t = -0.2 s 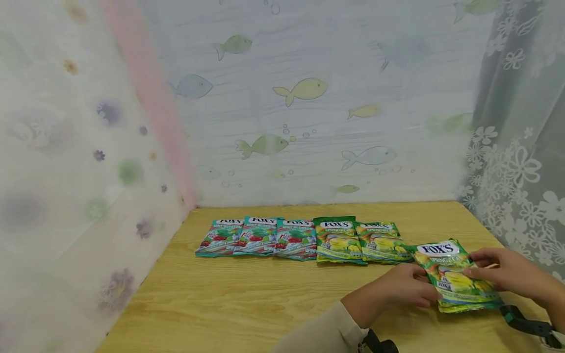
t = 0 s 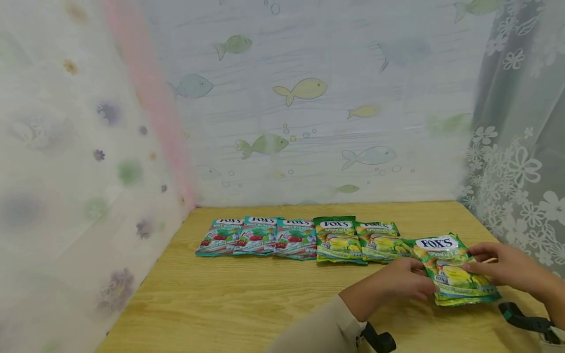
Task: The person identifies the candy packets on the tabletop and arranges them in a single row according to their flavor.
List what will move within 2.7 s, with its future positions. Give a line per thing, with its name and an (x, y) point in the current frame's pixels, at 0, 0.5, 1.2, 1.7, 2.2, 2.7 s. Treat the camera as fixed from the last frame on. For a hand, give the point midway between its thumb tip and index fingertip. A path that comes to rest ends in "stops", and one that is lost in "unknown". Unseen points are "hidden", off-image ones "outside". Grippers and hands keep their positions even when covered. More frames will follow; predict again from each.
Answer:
green and yellow Fox's candy packet: (451, 269) (444, 253) (428, 235) (424, 236) (426, 239) (425, 242)
left hand: (430, 278) (421, 259) (406, 236) stops
right hand: (462, 255) (455, 240) (440, 225) (437, 227) (439, 230) (441, 234)

